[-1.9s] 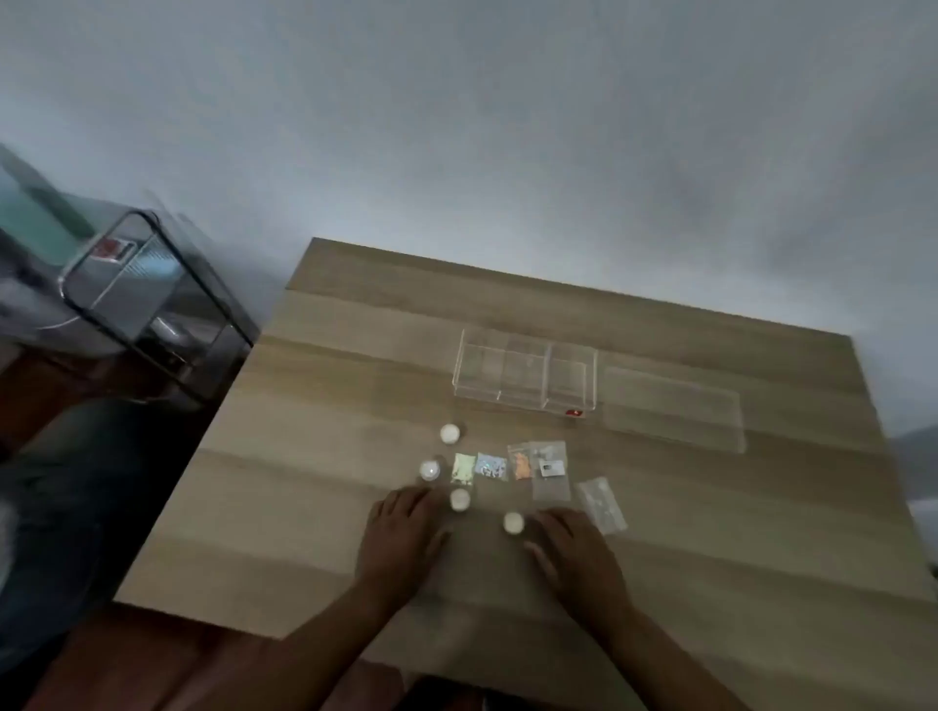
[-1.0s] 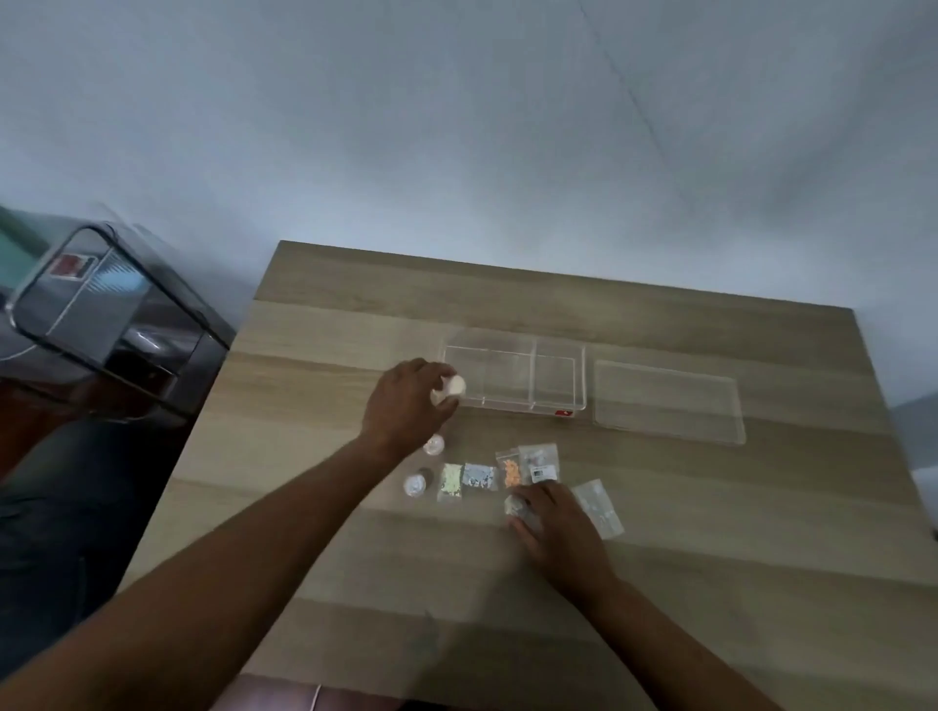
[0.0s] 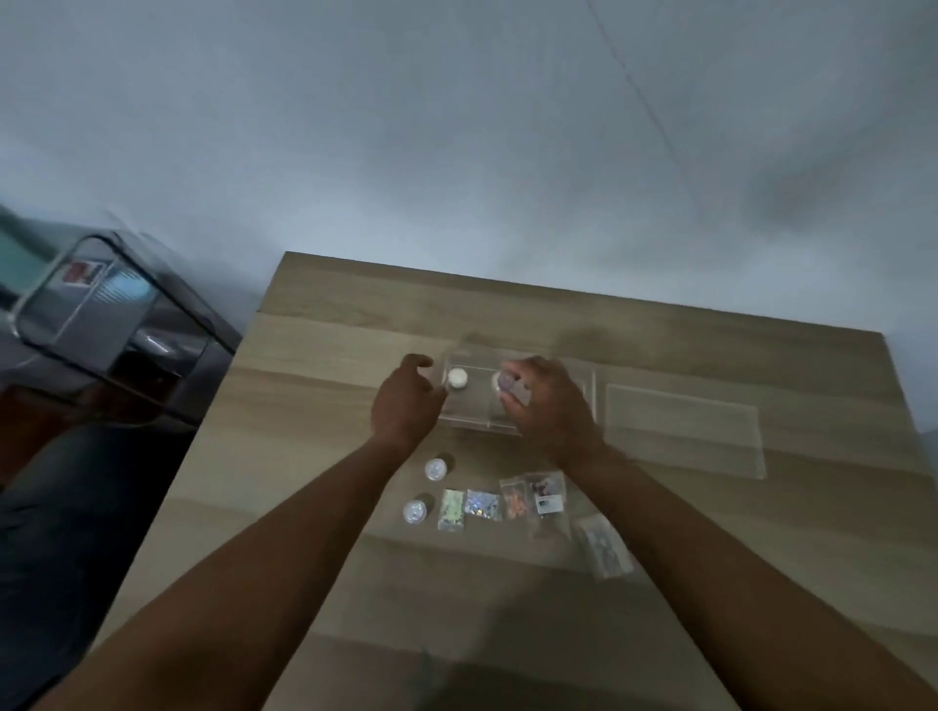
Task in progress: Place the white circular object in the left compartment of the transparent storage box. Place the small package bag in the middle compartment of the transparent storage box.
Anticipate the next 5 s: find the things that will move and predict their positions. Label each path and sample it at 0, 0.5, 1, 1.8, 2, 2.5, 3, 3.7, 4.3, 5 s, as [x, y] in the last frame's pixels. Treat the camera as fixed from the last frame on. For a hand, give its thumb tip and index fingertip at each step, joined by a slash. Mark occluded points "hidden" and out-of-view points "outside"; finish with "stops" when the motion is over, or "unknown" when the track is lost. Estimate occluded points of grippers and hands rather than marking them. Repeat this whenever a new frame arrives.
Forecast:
small round white jar: [504, 381] [475, 379] stops
small round white jar: [415, 512] [415, 512] [415, 512] [407, 463] [430, 408] [458, 400] stops
small round white jar: [435, 469] [435, 469] [435, 469] [454, 473] [489, 486] [557, 509] [520, 422] [475, 405] stops
left hand: [443, 390]/[432, 366] [441, 394]/[438, 384] [401, 438]/[404, 430] [411, 475]/[407, 450] [431, 421]/[433, 395] [461, 402]/[462, 387] [444, 391]/[442, 377] [440, 407]/[441, 399] [441, 454]/[438, 449] [438, 513]/[442, 505]
right hand: [505, 393]/[505, 371] [481, 372]/[481, 372] [449, 423]/[447, 421] [450, 484]/[452, 465] [487, 499]/[490, 481] [550, 528]/[556, 501] [520, 436]/[523, 416] [469, 401]/[472, 390] [519, 443]/[513, 442] [523, 490]/[521, 491]

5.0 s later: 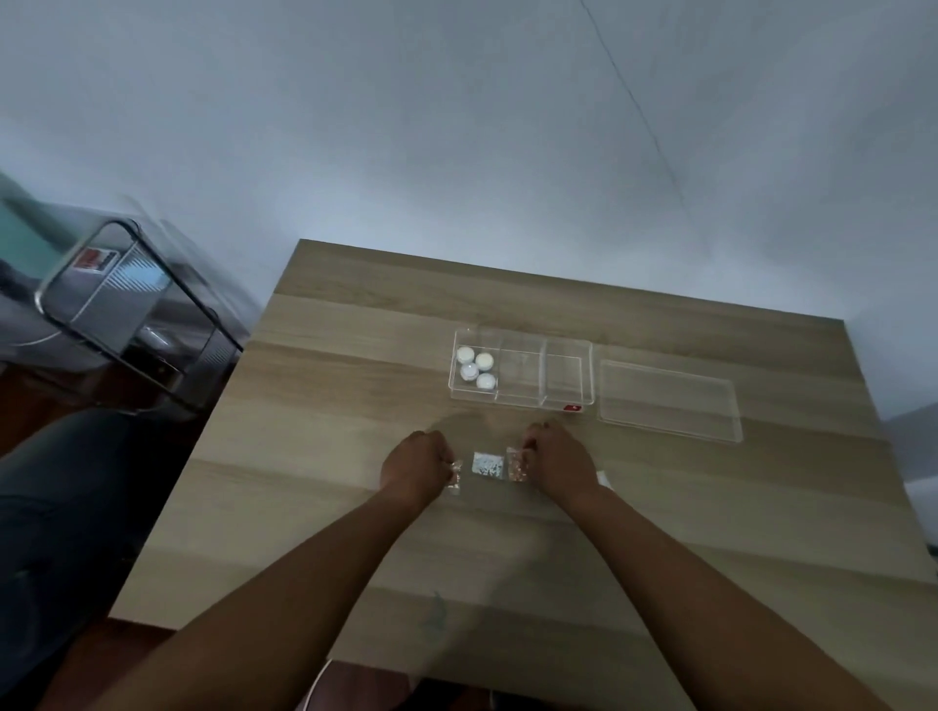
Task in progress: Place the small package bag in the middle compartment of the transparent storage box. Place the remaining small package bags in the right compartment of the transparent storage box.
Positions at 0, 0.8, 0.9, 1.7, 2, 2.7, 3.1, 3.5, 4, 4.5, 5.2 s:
small bag of pale green pieces: [454, 474] [442, 472] [440, 472] [461, 443] [504, 377] [517, 375] hidden hidden hidden hidden hidden
small bags of blue and orange pieces: [501, 465] [477, 468] [479, 467] [503, 446] [537, 438] [576, 415] [519, 367] [515, 373] stops
small clear plastic bag: [604, 479] [604, 479] [604, 479] [604, 479] [604, 479] [604, 479] [604, 479] [604, 479] [604, 479] [604, 479] [612, 510]
left hand: [448, 472]/[452, 465] [435, 471]/[433, 472] [431, 468]/[431, 474] [452, 439]/[450, 434] [497, 369]/[494, 368] [519, 341]/[524, 340] [452, 369]/[453, 335] [450, 375]/[452, 351] [450, 362]/[440, 342] [530, 439]/[515, 440] [542, 476]/[536, 463]
right hand: [526, 453]/[524, 454] [486, 461]/[489, 459] [490, 456]/[489, 452] [517, 448]/[518, 429] [559, 444]/[550, 437] [594, 418]/[592, 412] [532, 363]/[529, 362] [527, 361]/[523, 364] [561, 359]/[548, 352] [603, 473]/[606, 468] [611, 512]/[615, 505]

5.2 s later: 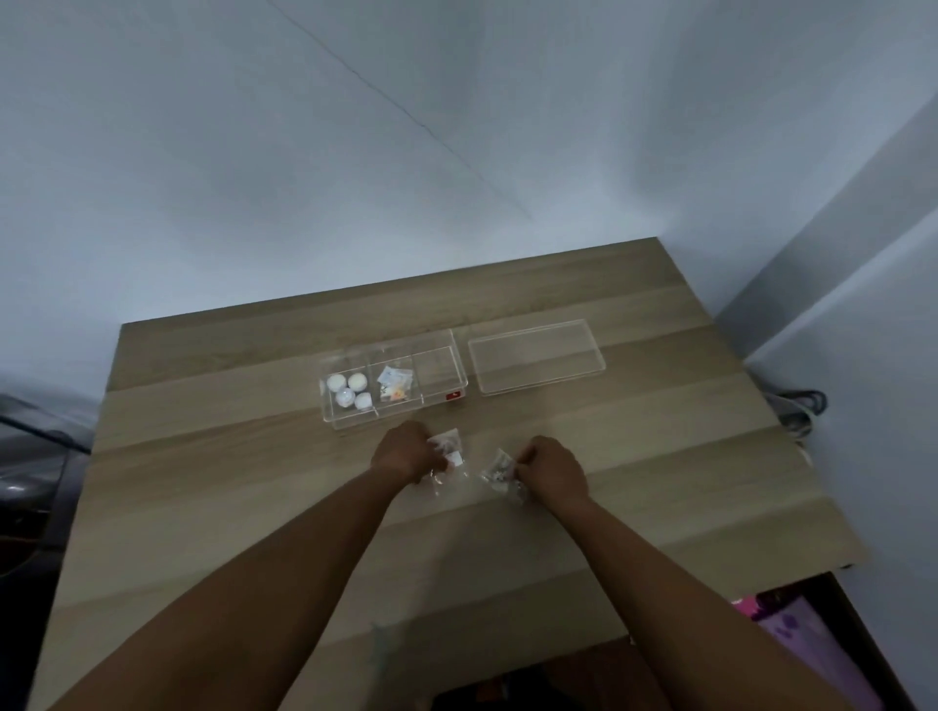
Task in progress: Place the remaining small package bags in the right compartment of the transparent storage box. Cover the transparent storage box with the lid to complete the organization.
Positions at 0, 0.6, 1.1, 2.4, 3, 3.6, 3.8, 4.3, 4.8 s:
clear bag with white label: [447, 459] [432, 362] [441, 367] stops
small clear plastic bag: [504, 475] [514, 451] [531, 444] [434, 373] stops
transparent rectangular lid: [535, 356] [535, 356] [535, 356] [535, 356] [535, 356] [536, 353] [541, 353] [472, 334] [379, 365]
left hand: [444, 468]/[435, 459] [416, 366]/[418, 358] [434, 359]/[434, 348] [305, 398]/[313, 373] [426, 365]/[425, 340] [536, 392]/[489, 349] [533, 388]/[493, 349] [427, 351]/[402, 318] [316, 387]/[296, 354]
right hand: [515, 475]/[517, 467] [531, 456]/[531, 449] [550, 446]/[549, 438] [439, 368]/[440, 361] [546, 327]/[547, 332] [576, 371]/[595, 352] [582, 373]/[599, 361] [534, 337]/[544, 323] [442, 373]/[448, 342]

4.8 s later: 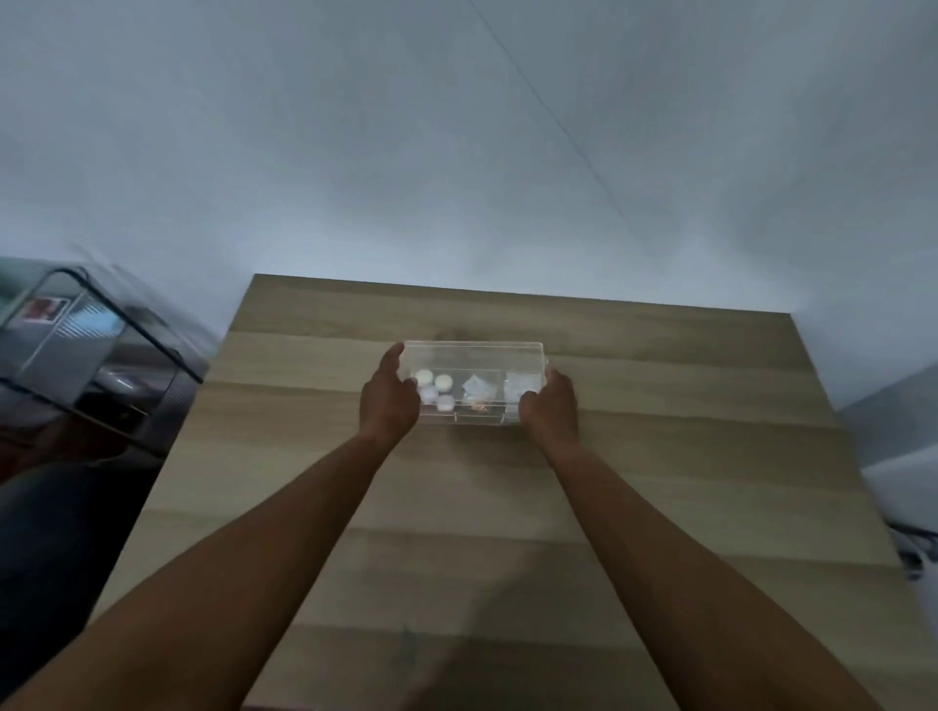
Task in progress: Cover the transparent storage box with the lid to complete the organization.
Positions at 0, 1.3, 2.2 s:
left hand: [408, 379]/[398, 343] [423, 403]/[410, 366] [412, 415]/[392, 382]
right hand: [531, 400]/[543, 370] [540, 426]/[545, 394] [540, 427]/[541, 416]

